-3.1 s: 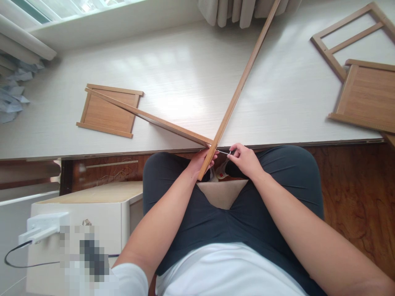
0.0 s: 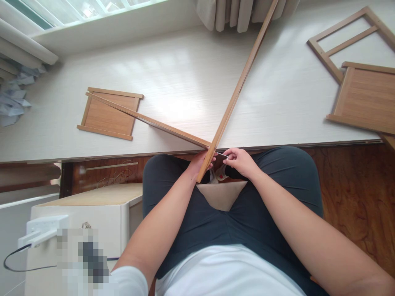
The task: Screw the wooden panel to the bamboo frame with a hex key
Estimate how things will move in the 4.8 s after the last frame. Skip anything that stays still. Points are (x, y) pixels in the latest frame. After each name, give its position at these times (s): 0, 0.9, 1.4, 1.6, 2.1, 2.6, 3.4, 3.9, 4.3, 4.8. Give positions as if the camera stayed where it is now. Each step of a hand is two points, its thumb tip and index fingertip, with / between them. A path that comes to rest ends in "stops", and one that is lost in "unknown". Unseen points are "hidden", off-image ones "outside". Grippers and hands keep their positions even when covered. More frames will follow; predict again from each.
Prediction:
right hand: (223, 162)/(223, 157) (224, 159)/(222, 158) (223, 158)/(222, 158) (223, 159)/(222, 158) (224, 159)/(222, 159) (225, 158)/(222, 159) (225, 156)/(223, 160) stops

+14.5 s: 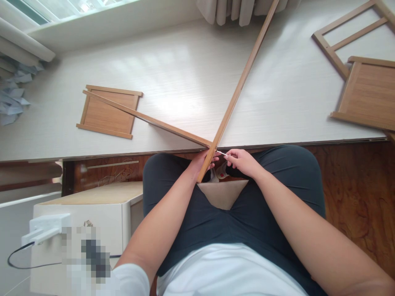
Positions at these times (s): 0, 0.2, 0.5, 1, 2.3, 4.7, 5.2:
left hand: (213, 149)/(217, 151) (213, 149)/(217, 151) (213, 149)/(217, 151) (213, 149)/(217, 151) (160, 146)/(160, 140) unknown

